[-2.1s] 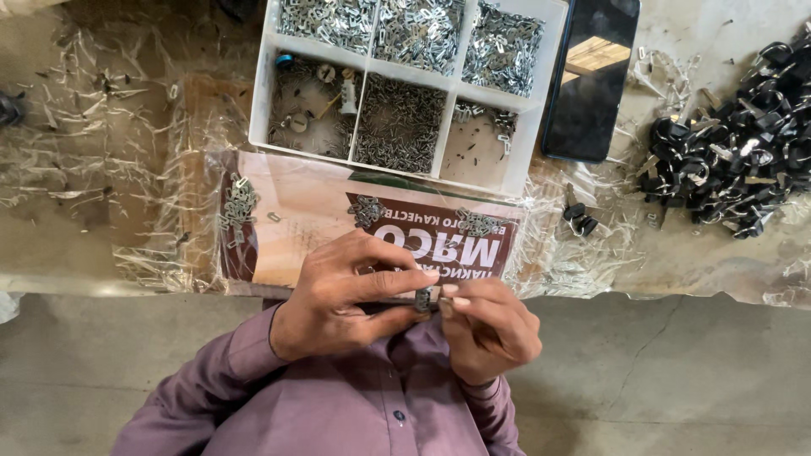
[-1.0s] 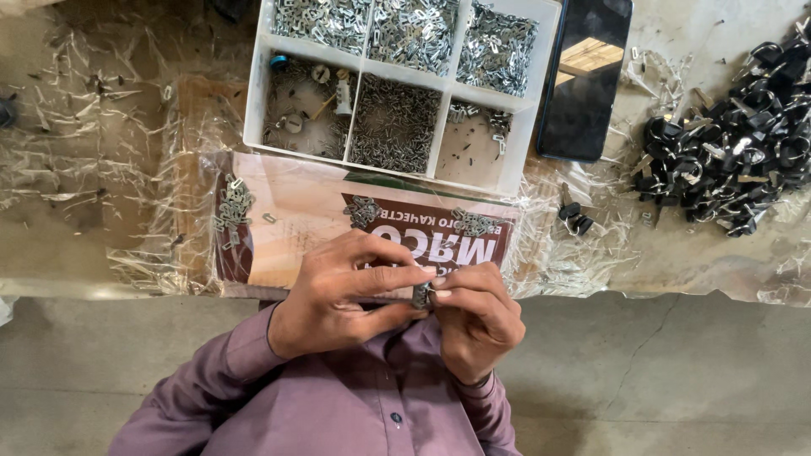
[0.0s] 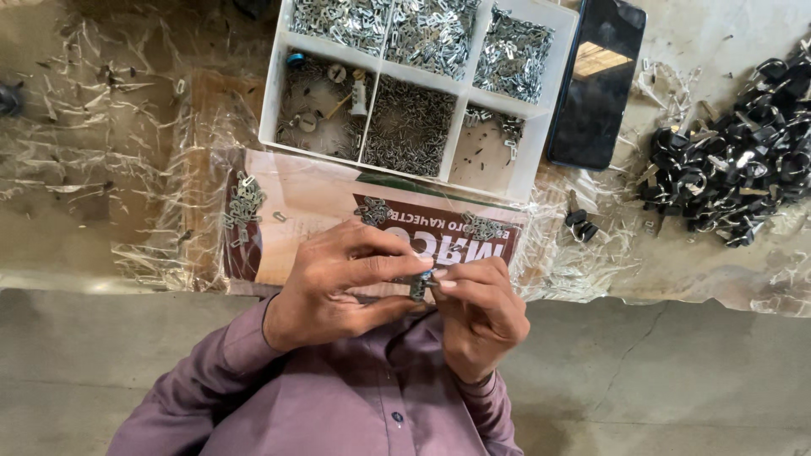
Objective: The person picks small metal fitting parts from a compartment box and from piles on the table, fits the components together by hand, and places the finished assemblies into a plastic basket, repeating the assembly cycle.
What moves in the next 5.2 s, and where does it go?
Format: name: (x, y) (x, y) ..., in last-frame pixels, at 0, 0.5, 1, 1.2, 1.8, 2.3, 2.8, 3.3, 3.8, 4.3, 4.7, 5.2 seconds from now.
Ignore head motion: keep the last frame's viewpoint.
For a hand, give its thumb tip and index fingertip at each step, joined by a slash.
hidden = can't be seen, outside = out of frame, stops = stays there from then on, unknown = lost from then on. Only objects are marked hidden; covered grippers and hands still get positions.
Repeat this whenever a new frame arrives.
metal lock cylinder with blue cap: (419, 285) (417, 290) (391, 265) (387, 268) (419, 299) (421, 298) (418, 299) (319, 244) (286, 222) (166, 213) (310, 256) (379, 291)
small flat metal lock wafer: (279, 217) (279, 217) (279, 217) (279, 217) (279, 217) (279, 217) (279, 217) (279, 217) (279, 217) (279, 217) (337, 244) (408, 278)
left hand: (410, 307)/(422, 260) (404, 308)/(423, 270) (387, 289)/(391, 242) (383, 292)/(386, 245) (410, 316)/(423, 279) (406, 313)/(420, 276) (398, 307)/(419, 277) (327, 264)/(305, 218) (301, 240)/(272, 193) (196, 229)/(129, 189) (316, 278)/(297, 232) (378, 317)/(378, 265)
right hand: (437, 282)/(448, 283) (429, 296)/(437, 281) (419, 285)/(454, 252) (411, 301)/(462, 251) (457, 300)/(474, 302) (437, 302)/(448, 298) (430, 302)/(441, 286) (364, 274)/(397, 226) (338, 300)/(343, 270) (285, 286)/(295, 219) (363, 313)/(359, 310) (424, 290)/(433, 279)

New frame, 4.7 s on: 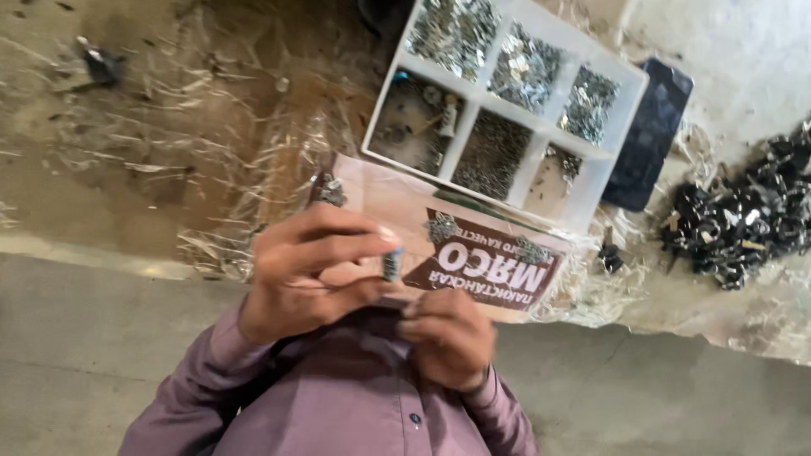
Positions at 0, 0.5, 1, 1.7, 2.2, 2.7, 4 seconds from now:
metal lock cylinder with blue cap: (392, 265) (449, 304) (463, 307) (461, 318) (473, 305) (482, 327) (468, 313)
small flat metal lock wafer: (405, 255) (465, 294) (470, 305) hidden hidden hidden hidden
left hand: (389, 286)/(388, 242) (441, 328)/(455, 281) (450, 321)/(473, 286) (454, 334)/(481, 299) (463, 321)/(484, 282) (467, 347)/(494, 306) (454, 330)/(473, 290)
right hand: (410, 321)/(410, 318) (467, 304)/(480, 295) (461, 315)/(471, 308) (469, 325)/(478, 309) (449, 300)/(513, 251) (475, 343)/(476, 338) (472, 325)/(479, 309)

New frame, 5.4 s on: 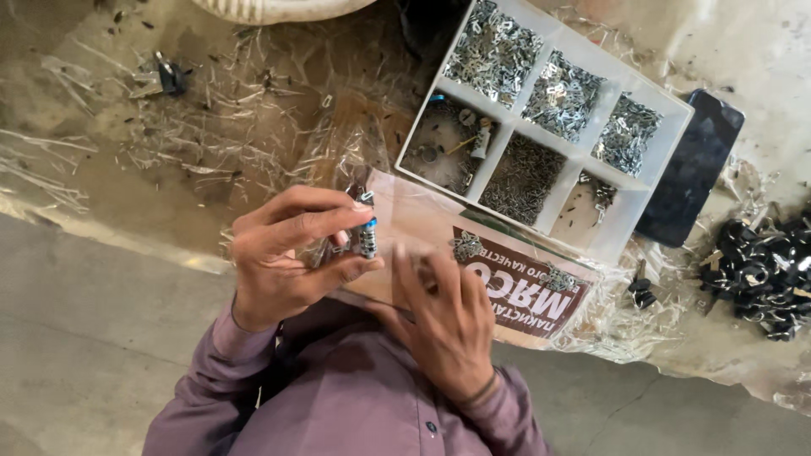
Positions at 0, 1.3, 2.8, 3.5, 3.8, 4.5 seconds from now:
metal lock cylinder with blue cap: (369, 238) (503, 328) (523, 323) (497, 297) (497, 300) (532, 293)
black-headed keys on a ring: (641, 290) (641, 290) (552, 338) (524, 305) (527, 307) (557, 307)
left hand: (375, 258)/(363, 211) (487, 347)/(512, 306) (513, 327)/(536, 311) (485, 308)/(493, 289) (495, 317)/(506, 276) (473, 293)/(478, 284)
right hand: (374, 307)/(400, 255) (495, 339)/(509, 320) (539, 336)/(565, 326) (518, 313)/(530, 292) (528, 312)/(533, 293) (568, 312)/(574, 293)

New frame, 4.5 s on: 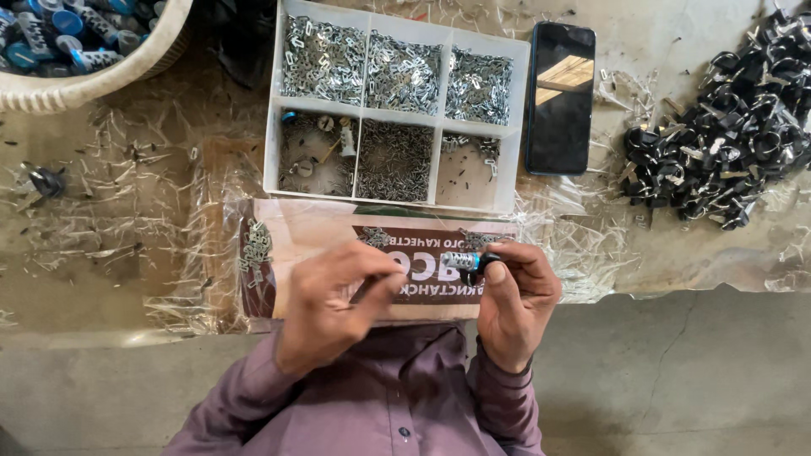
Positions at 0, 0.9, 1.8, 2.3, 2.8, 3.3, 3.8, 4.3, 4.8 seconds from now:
metal lock cylinder with blue cap: (460, 261) (436, 276) (425, 284) (423, 292) (395, 271) (404, 293) (408, 290) (414, 284) (402, 277)
black-headed keys on a ring: (487, 266) (462, 279) (449, 282) (441, 291) (450, 266) (430, 271) stops
left hand: (395, 279)/(395, 269) (432, 295)/(431, 260) (406, 300)/(416, 264) (394, 297)/(412, 278) (390, 290)/(392, 258) (408, 296)/(406, 259) (413, 297)/(415, 256) (411, 301)/(411, 250) (397, 294)/(393, 245)
right hand: (497, 267)/(500, 247) (476, 276)/(467, 256) (451, 292)/(462, 275) (448, 302)/(458, 290) (455, 276)/(464, 264) (421, 304)/(426, 284) (428, 301)/(429, 280) (448, 301)/(457, 286) (421, 301)/(436, 280)

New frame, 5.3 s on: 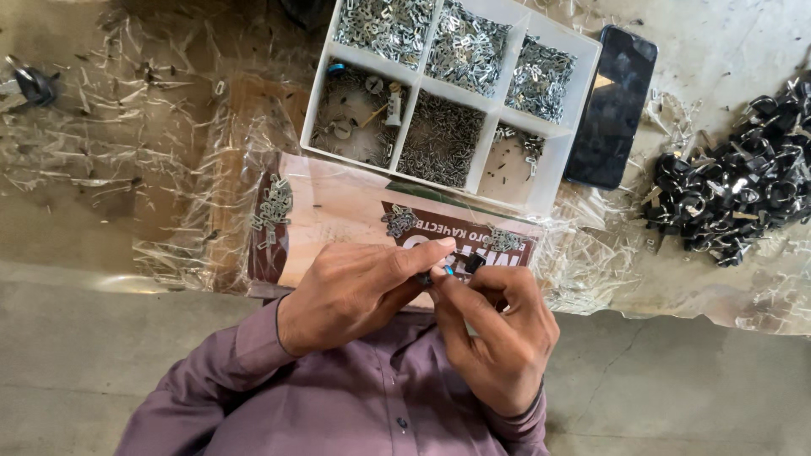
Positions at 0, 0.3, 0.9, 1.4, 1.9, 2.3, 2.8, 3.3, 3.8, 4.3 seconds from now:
metal lock cylinder with blue cap: (433, 275) (436, 269) (439, 265) (443, 263) (438, 295) (436, 316) (407, 277) (404, 264) (440, 284) (440, 297)
left hand: (426, 283)/(443, 238) (420, 286)/(439, 234) (422, 276)/(430, 245) (427, 291)/(435, 260) (425, 312)/(447, 249) (429, 332)/(462, 264) (396, 291)/(423, 243) (391, 270)/(404, 247) (418, 298)/(439, 280) (433, 295)/(446, 274)
right hand: (438, 291)/(445, 275) (459, 288)/(480, 281) (456, 282)/(463, 277) (444, 278)/(459, 273) (456, 285)/(469, 278) (447, 304)/(448, 295) (458, 305)/(463, 283) (403, 310)/(434, 271) (453, 313)/(469, 310) (456, 309)/(471, 307)

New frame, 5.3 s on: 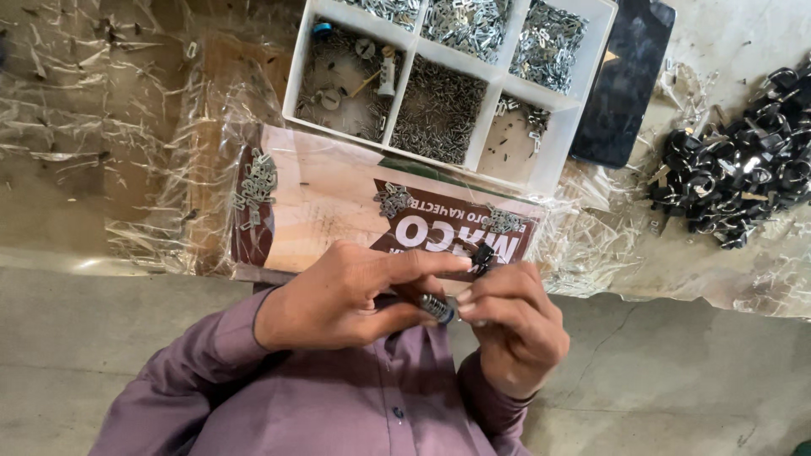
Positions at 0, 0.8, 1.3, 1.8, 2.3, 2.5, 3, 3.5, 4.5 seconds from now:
metal lock cylinder with blue cap: (436, 308) (434, 321) (429, 292) (413, 267) (437, 276) (433, 276) (421, 264) (436, 265) hidden
black-headed keys on a ring: (483, 257) (483, 257) (483, 257) (486, 270) (476, 287) (477, 285) (454, 265) (467, 276) hidden
left hand: (425, 318)/(465, 259) (425, 338)/(464, 258) (419, 308)/(453, 259) (397, 276)/(420, 256) (419, 281)/(438, 261) (420, 283)/(437, 262) (415, 277)/(414, 248) (384, 254)/(382, 224) (344, 160)/(333, 134)
right hand: (455, 308)/(469, 302) (438, 311)/(441, 300) (492, 291)/(492, 259) (465, 272)/(486, 266) (471, 286)/(491, 276) (469, 287)/(491, 277) (447, 274)/(457, 257) (474, 261)/(475, 254) (694, 160)/(705, 151)

